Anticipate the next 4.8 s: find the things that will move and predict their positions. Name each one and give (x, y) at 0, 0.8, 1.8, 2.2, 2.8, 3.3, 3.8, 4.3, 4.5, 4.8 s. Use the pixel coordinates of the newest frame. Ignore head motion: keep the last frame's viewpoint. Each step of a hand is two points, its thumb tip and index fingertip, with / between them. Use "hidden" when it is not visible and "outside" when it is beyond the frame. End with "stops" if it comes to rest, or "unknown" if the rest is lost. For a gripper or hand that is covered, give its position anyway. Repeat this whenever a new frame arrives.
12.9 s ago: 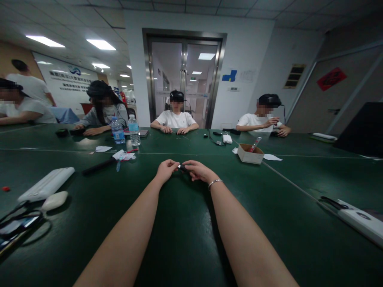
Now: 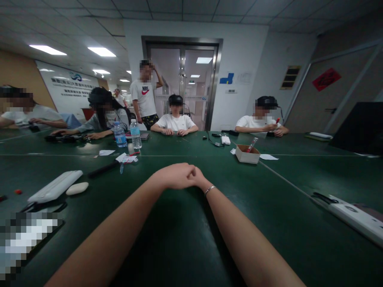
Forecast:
left hand: (198, 185)/(197, 179) (184, 170)/(185, 169) (182, 168)/(181, 169) (182, 167)/(182, 169) (182, 167)/(180, 168) (181, 167)/(181, 169) (183, 169)/(182, 167) (182, 167)/(182, 169) (181, 166)/(180, 171) (180, 165)/(180, 171)

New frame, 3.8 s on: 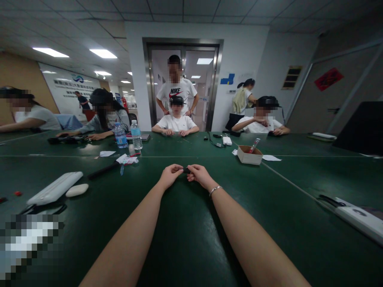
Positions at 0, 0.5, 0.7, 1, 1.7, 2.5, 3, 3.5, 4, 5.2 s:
left hand: (183, 171)/(183, 169) (183, 169)/(182, 171) (181, 167)/(181, 173) (181, 166)/(180, 173) (180, 166)/(179, 178) (182, 167)/(182, 169) (182, 167)/(183, 172) (181, 165)/(181, 174) (181, 164)/(180, 174) (184, 170)/(183, 168)
right hand: (187, 167)/(187, 169) (186, 169)/(186, 168) (185, 171)/(185, 168) (185, 172)/(185, 167) (186, 175)/(185, 168) (187, 171)/(187, 166) (187, 171)/(187, 166) (187, 169)/(187, 166) (187, 171)/(186, 165) (187, 167)/(187, 168)

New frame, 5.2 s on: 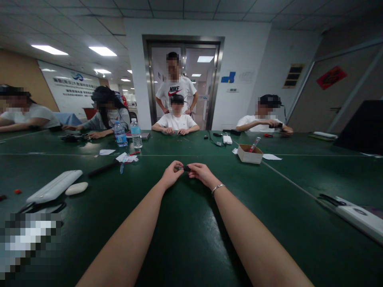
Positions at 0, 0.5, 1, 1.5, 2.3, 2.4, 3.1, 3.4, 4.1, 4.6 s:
right hand: (188, 166)/(187, 167) (188, 166)/(187, 167) (188, 167)/(187, 166) (188, 167)/(186, 167) (187, 167)/(186, 167) (187, 167)/(186, 167) (188, 167)/(186, 167) (187, 166)/(187, 168) (187, 176)/(184, 168) (187, 175)/(184, 169)

